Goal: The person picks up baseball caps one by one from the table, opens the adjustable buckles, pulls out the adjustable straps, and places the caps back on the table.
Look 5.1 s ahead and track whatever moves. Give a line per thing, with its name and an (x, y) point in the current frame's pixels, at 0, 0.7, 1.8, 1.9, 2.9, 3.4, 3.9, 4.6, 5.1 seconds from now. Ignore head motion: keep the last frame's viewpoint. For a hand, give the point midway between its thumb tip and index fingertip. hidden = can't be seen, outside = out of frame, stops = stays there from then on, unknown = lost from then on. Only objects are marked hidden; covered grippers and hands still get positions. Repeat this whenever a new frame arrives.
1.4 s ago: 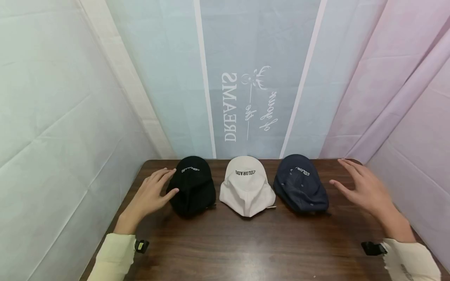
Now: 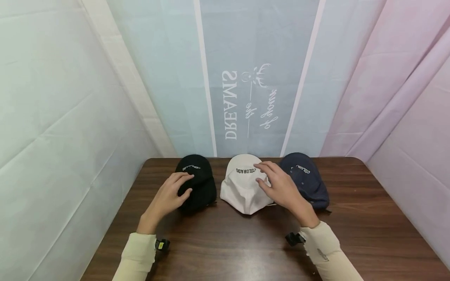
black baseball cap: (195, 183) (195, 183) (197, 186) (197, 186) (198, 184) (201, 184) (202, 181) (202, 181) (206, 193)
left hand: (194, 184) (191, 186) (194, 187) (195, 187) (202, 196) (199, 188) (196, 179) (194, 172) (196, 170)
right hand: (259, 173) (231, 183) (211, 200) (211, 201) (217, 189) (217, 185) (224, 183) (225, 180) (231, 175)

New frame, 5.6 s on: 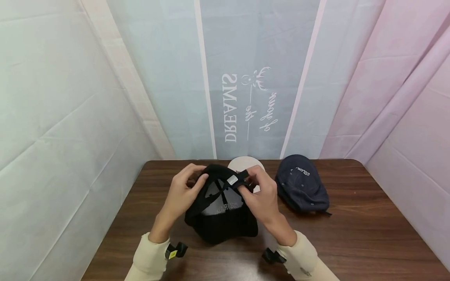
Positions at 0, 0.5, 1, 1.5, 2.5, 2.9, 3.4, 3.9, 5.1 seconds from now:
black baseball cap: (221, 205) (231, 205) (240, 206) (250, 203) (255, 214) (256, 219) (254, 218) (252, 216) (251, 221)
left hand: (210, 175) (220, 175) (240, 181) (240, 172) (259, 174) (254, 175) (252, 174) (250, 172) (246, 170)
right hand: (243, 180) (252, 174) (258, 169) (263, 169) (261, 175) (258, 177) stops

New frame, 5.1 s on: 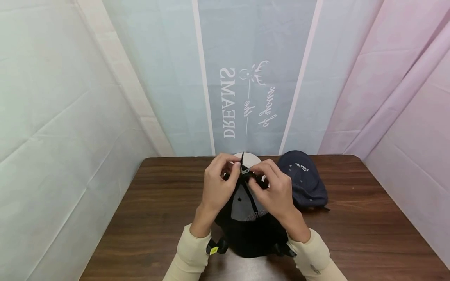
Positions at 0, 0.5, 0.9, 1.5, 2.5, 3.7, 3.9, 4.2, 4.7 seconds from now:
black baseball cap: (248, 215) (250, 217) (250, 216) (249, 215) (250, 214) (253, 207) (253, 208) (252, 209) (243, 206)
left hand: (243, 164) (251, 172) (248, 176) (241, 177) (246, 170) (233, 166) (237, 169) (240, 174) (225, 168)
right hand: (255, 173) (258, 175) (258, 177) (263, 175) (255, 174) (264, 165) (265, 166) (263, 167) (258, 168)

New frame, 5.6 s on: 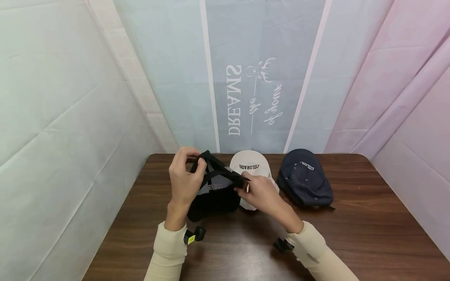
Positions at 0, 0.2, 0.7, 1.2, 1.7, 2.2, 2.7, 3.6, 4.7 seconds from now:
black baseball cap: (214, 190) (211, 180) (208, 166) (210, 173) (210, 177) (208, 178) (208, 178) (205, 176) (205, 176)
left hand: (202, 157) (198, 156) (198, 161) (199, 171) (204, 180) (204, 177) (208, 177) (236, 184) (252, 187)
right hand: (243, 189) (240, 187) (234, 174) (232, 176) (229, 181) (224, 191) (224, 194) (254, 189) (264, 188)

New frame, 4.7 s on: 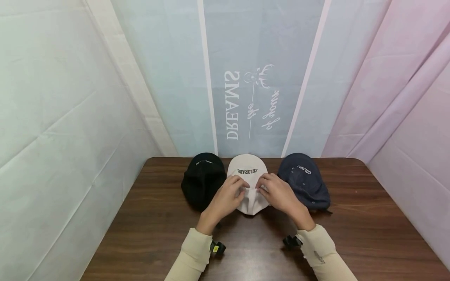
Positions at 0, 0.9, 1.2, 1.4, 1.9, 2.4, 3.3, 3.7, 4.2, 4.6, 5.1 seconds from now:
white baseball cap: (248, 184) (257, 189) (258, 188) (257, 186) (256, 177) (255, 172) (260, 198) (261, 201) (260, 207) (260, 211) (261, 219)
left hand: (250, 191) (263, 201) (259, 197) (258, 193) (251, 178) (245, 171) (242, 167) (244, 167) (248, 169) (253, 173) (260, 176)
right hand: (262, 192) (273, 171) (274, 170) (273, 170) (269, 170) (271, 178) (289, 164) (282, 165) (272, 170) (271, 171) (266, 175)

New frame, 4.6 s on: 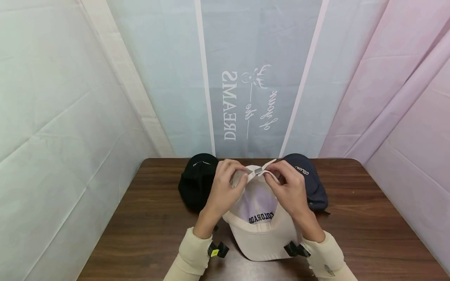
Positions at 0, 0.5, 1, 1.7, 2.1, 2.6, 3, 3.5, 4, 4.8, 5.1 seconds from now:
white baseball cap: (259, 212) (259, 220) (258, 223) (260, 225) (261, 226) (256, 229) (255, 228) (258, 231) stops
left hand: (251, 174) (259, 177) (259, 178) (256, 179) (256, 180) (244, 175) (246, 175) (255, 182) stops
right hand: (269, 172) (265, 176) (260, 179) (258, 186) (260, 190) (260, 191) (257, 186) (263, 186) (267, 184) (265, 186) (262, 188)

